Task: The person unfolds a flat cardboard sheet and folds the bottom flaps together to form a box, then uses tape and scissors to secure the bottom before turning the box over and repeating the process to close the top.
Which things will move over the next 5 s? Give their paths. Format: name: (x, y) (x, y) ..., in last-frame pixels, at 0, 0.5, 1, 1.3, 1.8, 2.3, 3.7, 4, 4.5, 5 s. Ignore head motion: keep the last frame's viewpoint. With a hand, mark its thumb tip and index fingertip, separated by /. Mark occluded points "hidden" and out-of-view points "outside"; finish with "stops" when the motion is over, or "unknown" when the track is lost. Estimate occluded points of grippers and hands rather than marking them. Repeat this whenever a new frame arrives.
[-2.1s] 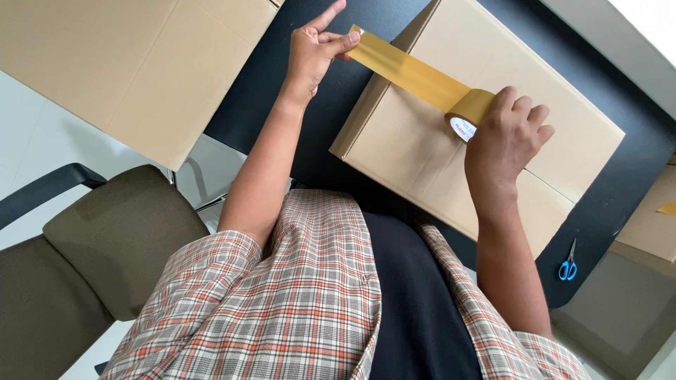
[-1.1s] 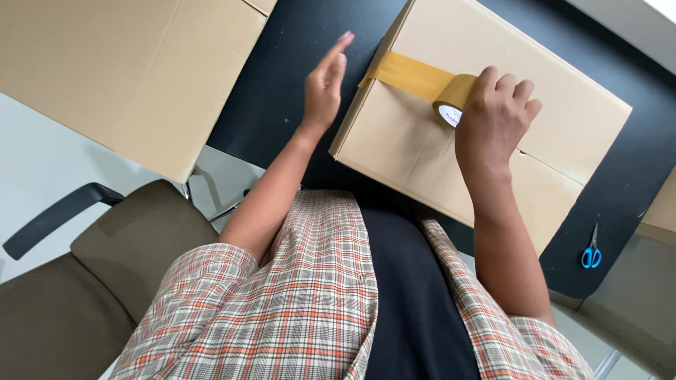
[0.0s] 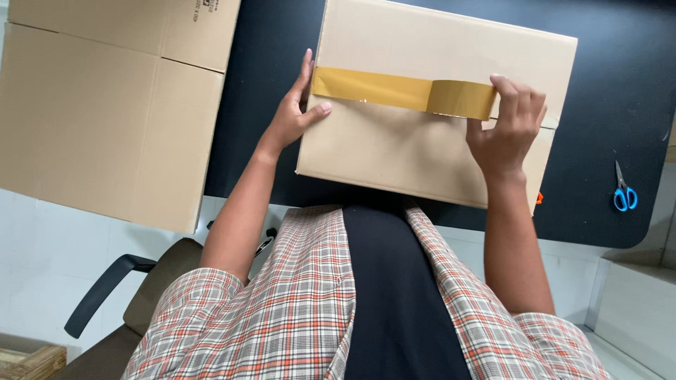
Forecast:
assembled cardboard box: (435, 108) (419, 108) (434, 105) (408, 102) (398, 98) (386, 100) (360, 86) (351, 86) (324, 76) (324, 76)
roll of tan packing tape: (462, 99) (455, 93) (550, 91) (488, 92) (484, 93) (465, 99) (565, 95) (552, 94) (486, 79) (502, 98)
left hand: (330, 103)/(308, 51) (323, 108)/(319, 48) (351, 111)/(329, 43) (323, 112)/(298, 47) (351, 108)/(289, 38) (413, 133)/(397, 68) (388, 113)/(353, 42) (377, 111)/(343, 39) (359, 63)/(316, 27) (353, 93)/(356, 57)
right hand: (479, 105)/(493, 80) (444, 107)/(468, 87) (510, 116)/(569, 97) (468, 105)/(530, 97) (466, 104)/(513, 80) (457, 109)/(486, 88) (535, 107)/(544, 85) (527, 112)/(536, 79) (477, 98)/(486, 62) (476, 114)/(489, 80)

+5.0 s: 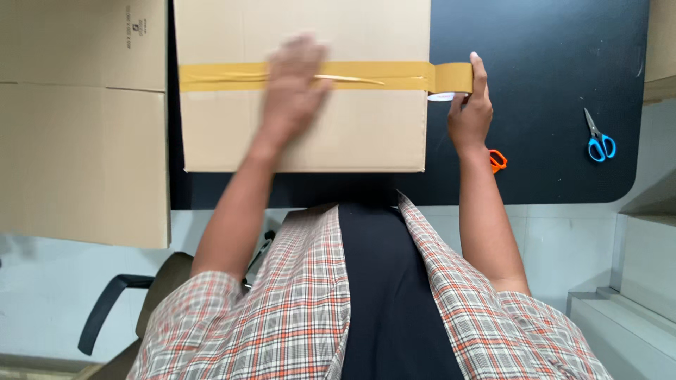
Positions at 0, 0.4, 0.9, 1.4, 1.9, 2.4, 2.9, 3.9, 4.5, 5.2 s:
assembled cardboard box: (304, 79) (304, 80) (216, 98) (158, 177) stops
roll of tan packing tape: (451, 80) (466, 84) (349, 100) (349, 100) (349, 100) (349, 100) (286, 110) (261, 12) (287, 18) (311, 22)
orange-handled scissors: (493, 159) (493, 159) (415, 164) (402, 161) (333, 165) (308, 174) (298, 151) (389, 131) (390, 141) (391, 159)
left hand: (332, 88)/(330, 51) (233, 79)/(170, 45) (101, 87)/(100, 110) (279, 85)/(268, 55) (275, 34)/(282, 32) (325, 75)/(308, 96) (334, 95)/(323, 100) (316, 23)/(310, 22) (338, 37)/(326, 25) (356, 50)/(342, 31)
right hand: (465, 93)/(474, 55) (459, 97)/(476, 63) (424, 173)/(426, 166) (406, 171)/(410, 172) (347, 170)/(346, 182) (331, 170)/(339, 190) (328, 151)/(332, 168) (402, 128)/(406, 130) (333, 90)/(342, 99) (346, 110)/(333, 100)

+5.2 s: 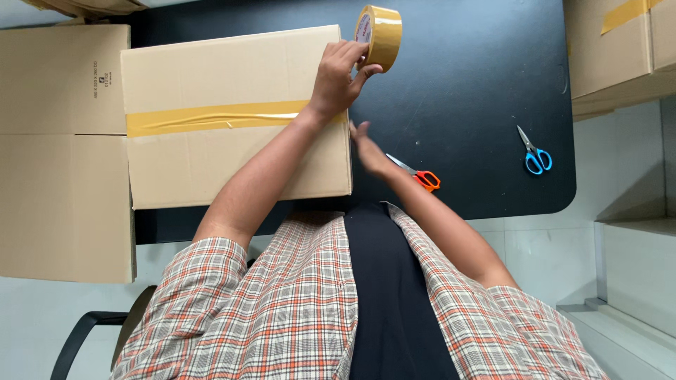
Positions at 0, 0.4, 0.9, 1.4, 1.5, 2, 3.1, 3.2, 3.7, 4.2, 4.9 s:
assembled cardboard box: (237, 118) (237, 118) (237, 118) (280, 70) (295, 78) (372, 110) (329, 79) (328, 81) (322, 77) (317, 98) (332, 95)
roll of tan packing tape: (378, 38) (398, 67) (481, 140) (540, 171) stops
left hand: (383, 69)/(371, 51) (392, 92)/(388, 72) (332, 95)/(327, 63) (215, 49)/(194, 22) (220, 51)/(184, 27) (246, 84)/(251, 103) (219, 46)/(258, 52) (232, 60)/(252, 54) (230, 60)/(254, 67) (198, 69)/(199, 28) (240, 75)/(232, 38)
right hand: (364, 124)/(348, 114) (415, 74)/(410, 77) (457, 145)/(470, 140) (389, 119)/(393, 99) (401, 125)/(410, 96) (486, 113)/(472, 116) (438, 141)/(440, 103) (425, 144)/(429, 104) (409, 122)/(411, 89) (384, 124)/(406, 76) (448, 128)/(450, 94)

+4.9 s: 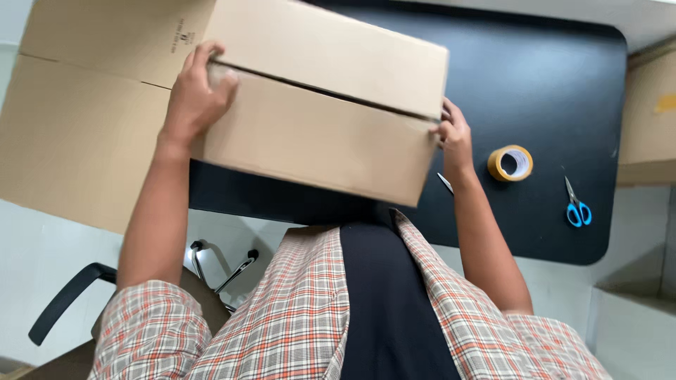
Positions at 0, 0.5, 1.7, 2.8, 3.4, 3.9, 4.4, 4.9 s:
roll of tan packing tape: (510, 164) (510, 164) (352, 98) (296, 87) (310, 98) (292, 96) (300, 96) (320, 90)
left hand: (234, 85)/(227, 51) (252, 87)/(237, 74) (314, 96)/(326, 79) (269, 65)/(267, 72) (204, 70)/(208, 76) (181, 80)/(186, 85) (205, 89)/(209, 94) (266, 90)/(266, 94)
right hand: (434, 131)/(436, 100) (505, 155)/(476, 163) (373, 108)/(377, 89) (340, 98)/(324, 47) (358, 89)/(343, 74) (341, 79)/(323, 70) (329, 89)/(328, 74) (356, 81)/(354, 67)

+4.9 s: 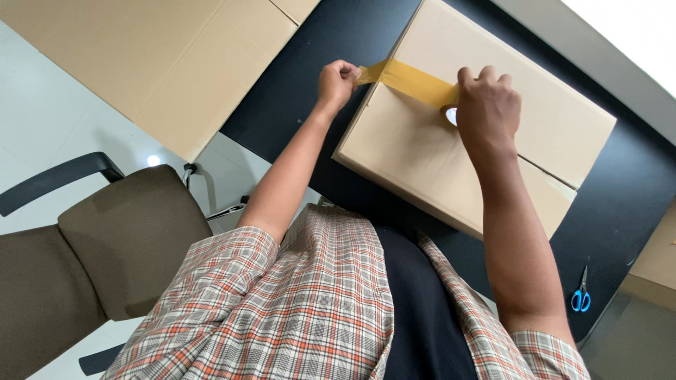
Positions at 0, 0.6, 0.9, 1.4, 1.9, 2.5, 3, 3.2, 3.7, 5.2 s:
roll of tan packing tape: (454, 108) (456, 111) (455, 108) (462, 103) (458, 91) (494, 118) (498, 121) (535, 148) (505, 130) (536, 132)
left hand: (359, 69)/(357, 73) (371, 82)/(369, 86) (370, 88)/(368, 90) (360, 62)/(370, 60) (421, 51)/(438, 34) (427, 66)/(441, 39) (455, 88)/(471, 61) (453, 87)/(468, 59) (471, 108)/(479, 78) (487, 153)/(472, 67)
right hand: (463, 106)/(471, 92) (465, 111)/(476, 97) (459, 108)/(476, 95) (469, 105)/(497, 56) (478, 117)/(504, 80) (506, 137)/(531, 121) (518, 143)/(533, 126) (552, 157)/(569, 149) (512, 144)/(534, 132) (542, 143)/(562, 139)

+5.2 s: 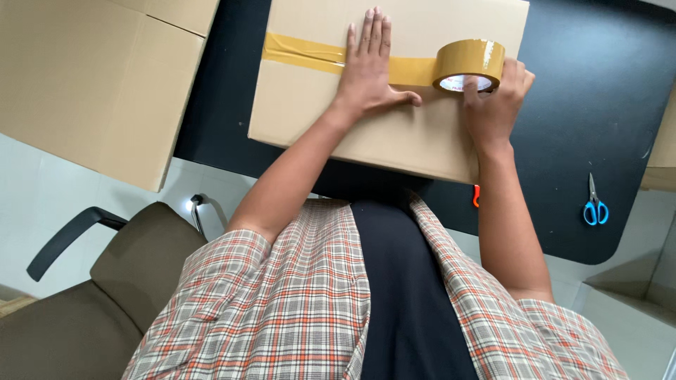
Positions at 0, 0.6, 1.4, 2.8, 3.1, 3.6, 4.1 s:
assembled cardboard box: (386, 79) (348, 80) (249, 97) stops
roll of tan packing tape: (469, 66) (508, 77) (470, 94) (384, 72) (384, 72) (355, 101) (387, 9)
orange-handled scissors: (476, 194) (476, 194) (476, 194) (425, 157) (399, 139) (334, 136) (397, 138)
left hand: (423, 104)/(380, 20) (407, 101)/(356, 19) (360, 91)/(363, 50) (333, 32)/outside (376, 44)/(362, 40) (345, 97)/(348, 95) (368, 33)/(367, 26)
right hand: (475, 77)/(495, 66) (526, 85)/(537, 61) (483, 98)/(491, 73) (428, 166)/(427, 165) (409, 160)/(419, 160) (353, 148)/(351, 165) (405, 143)/(414, 142)

